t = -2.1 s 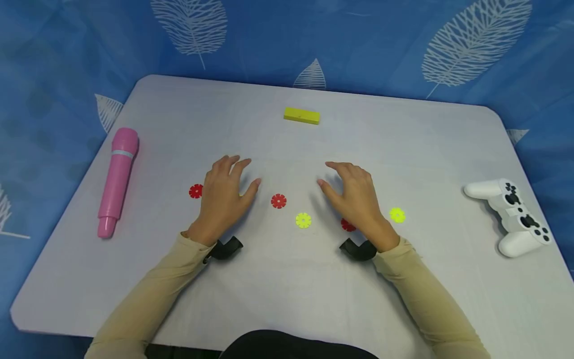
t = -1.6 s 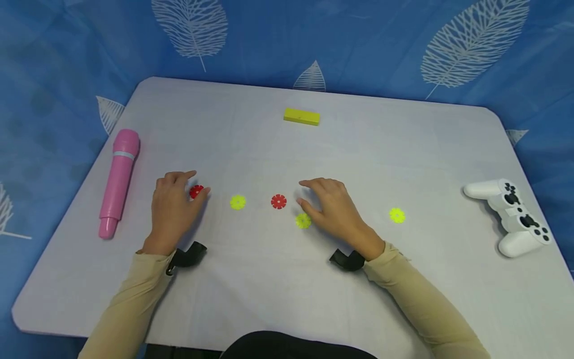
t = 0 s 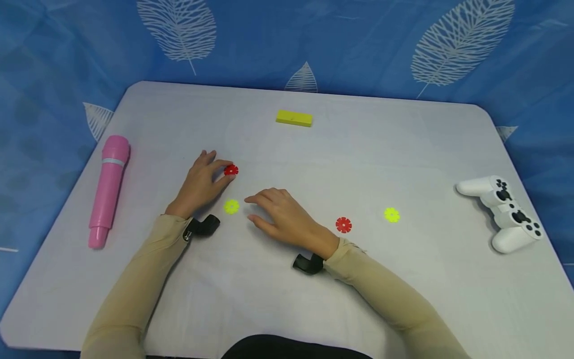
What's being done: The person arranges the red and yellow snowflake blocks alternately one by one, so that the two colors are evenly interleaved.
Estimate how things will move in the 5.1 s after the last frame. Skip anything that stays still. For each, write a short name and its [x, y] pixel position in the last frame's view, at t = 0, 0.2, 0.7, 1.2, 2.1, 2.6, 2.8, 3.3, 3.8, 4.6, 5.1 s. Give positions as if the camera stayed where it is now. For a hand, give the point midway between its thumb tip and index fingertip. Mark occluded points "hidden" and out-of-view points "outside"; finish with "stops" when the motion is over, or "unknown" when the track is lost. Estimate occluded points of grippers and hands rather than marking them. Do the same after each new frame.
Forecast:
red snowflake block: [231, 171] [234, 165] [237, 159] [237, 160] [237, 161] [237, 161] [237, 161] [236, 161] [235, 163] stops
yellow snowflake block: [231, 206] [231, 206] [231, 206] [231, 206] [234, 207] [236, 203] [237, 201] [252, 168] [250, 162] stops
left hand: [232, 171] [235, 167] [238, 160] unknown
right hand: [249, 210] [242, 206] [234, 202] [230, 205] [233, 209] [237, 203] [239, 199] [255, 167] [253, 159] stops

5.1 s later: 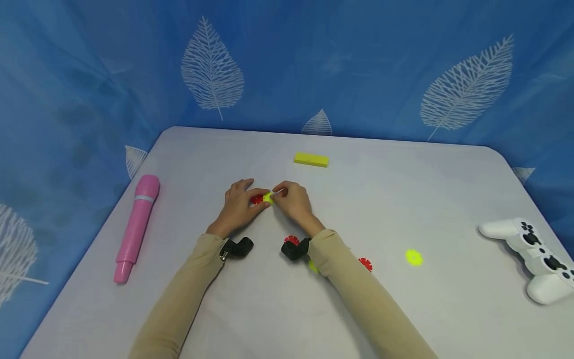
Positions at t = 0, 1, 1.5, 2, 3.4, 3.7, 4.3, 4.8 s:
red snowflake block: [291, 241] [291, 241] [291, 241] [291, 241] [293, 244] [294, 244] [296, 225] [291, 201]
right hand: [274, 193] [294, 230] [291, 240] [291, 242] [287, 247] [287, 247] [292, 228] [288, 202]

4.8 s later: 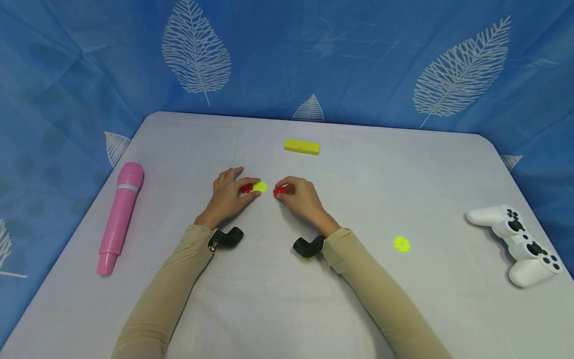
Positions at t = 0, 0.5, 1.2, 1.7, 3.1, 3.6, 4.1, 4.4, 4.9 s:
right hand: [278, 192] [274, 182] [274, 182] [272, 184] [290, 229] [305, 250] [307, 250] [308, 252] [309, 255]

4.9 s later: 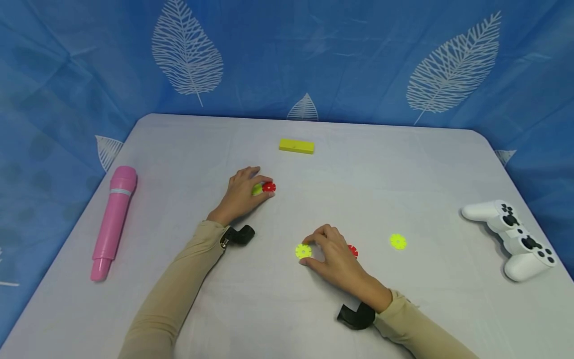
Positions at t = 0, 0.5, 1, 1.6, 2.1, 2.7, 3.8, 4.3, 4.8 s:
yellow snowflake block: [303, 251] [302, 252] [305, 254] [307, 250] [312, 242] [316, 237] [284, 179] [285, 178] [281, 182]
right hand: [304, 255] [303, 255] [299, 258] [301, 255] [308, 246] [311, 239] [284, 176] [283, 178] [279, 183]

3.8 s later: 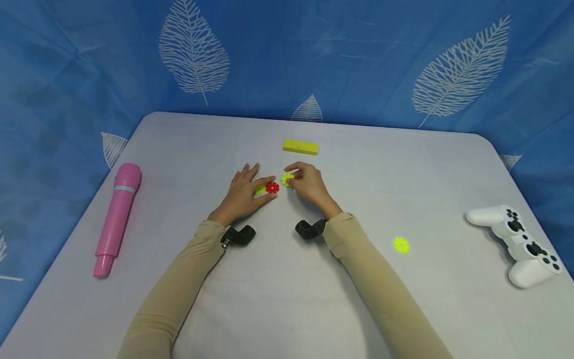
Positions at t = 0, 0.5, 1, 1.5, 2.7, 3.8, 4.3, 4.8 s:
right hand: [287, 176] [287, 179] [283, 183] [283, 180] [325, 203] [351, 258] stops

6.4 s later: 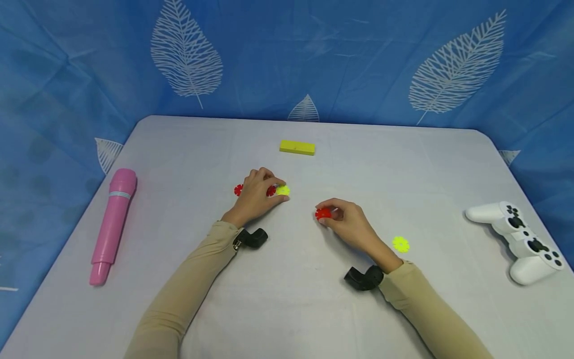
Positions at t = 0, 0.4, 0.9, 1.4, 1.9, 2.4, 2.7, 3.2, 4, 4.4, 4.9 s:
red snowflake block: [324, 213] [310, 198] [299, 187] [299, 187] [297, 188] stops
left hand: [287, 191] [288, 191] [288, 192] [289, 192] [294, 192] [299, 192] [301, 192] unknown
right hand: [320, 215] [308, 198] [298, 186] [296, 187] [296, 186] [300, 188] [311, 190] [346, 224] [401, 244] stops

